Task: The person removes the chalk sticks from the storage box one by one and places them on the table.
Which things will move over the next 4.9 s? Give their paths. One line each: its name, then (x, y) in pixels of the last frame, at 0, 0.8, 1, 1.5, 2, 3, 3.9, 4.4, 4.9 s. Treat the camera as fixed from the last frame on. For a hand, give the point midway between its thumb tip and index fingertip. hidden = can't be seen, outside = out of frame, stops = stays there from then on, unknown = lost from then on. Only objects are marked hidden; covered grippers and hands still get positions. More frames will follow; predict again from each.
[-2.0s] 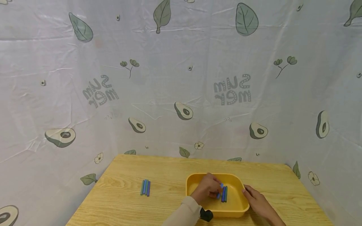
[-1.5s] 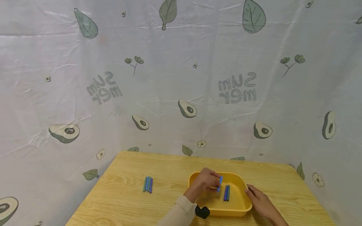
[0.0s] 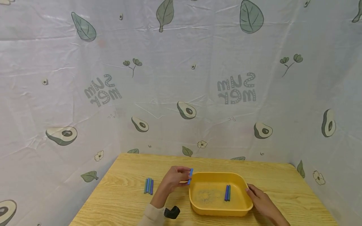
light blue chalk stick: (190, 176) (167, 180) (162, 180) (146, 180) (139, 183) (140, 187) stops
left hand: (195, 173) (171, 176) (165, 177) (150, 177) (143, 179) (144, 183) (144, 181) (143, 181) (147, 169)

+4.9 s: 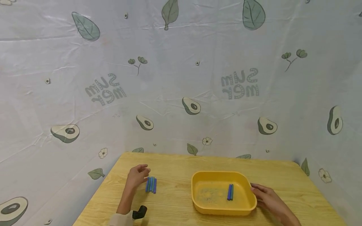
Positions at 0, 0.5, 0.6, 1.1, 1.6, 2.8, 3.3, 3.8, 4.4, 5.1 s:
dark blue chalk stick: (229, 192) (229, 192) (229, 192) (229, 192) (229, 192) (229, 192) (229, 193) (228, 194) (226, 191) (219, 187)
left hand: (153, 167) (187, 150) (192, 150) (211, 154) (224, 164) (234, 188) (234, 192) (233, 192) (231, 190) (225, 184)

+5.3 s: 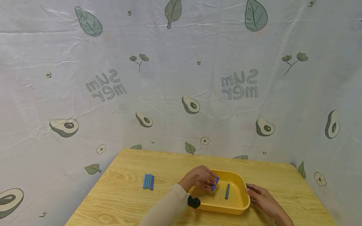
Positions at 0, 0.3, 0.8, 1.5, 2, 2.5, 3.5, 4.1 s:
dark blue chalk stick: (215, 184) (213, 181) (206, 178) (188, 173) (162, 172) (143, 175) (142, 180) (143, 181)
left hand: (221, 181) (218, 179) (212, 174) (193, 170) (167, 168) (147, 171) (146, 177) (146, 177)

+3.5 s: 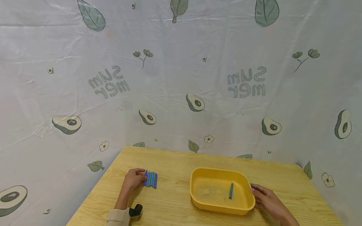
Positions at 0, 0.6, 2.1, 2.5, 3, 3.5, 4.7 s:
left hand: (149, 175) (150, 175) (175, 166) (195, 165) (209, 166) (215, 170) (235, 185)

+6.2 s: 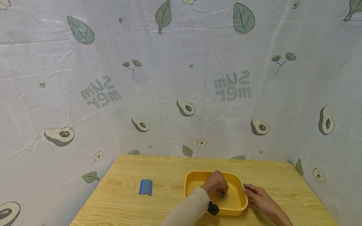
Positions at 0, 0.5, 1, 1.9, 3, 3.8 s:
teal chalk stick: (224, 192) (220, 186) (212, 182) (199, 182) (181, 178) (160, 178)
left hand: (228, 190) (225, 183) (218, 179) (204, 178) (186, 174) (164, 174)

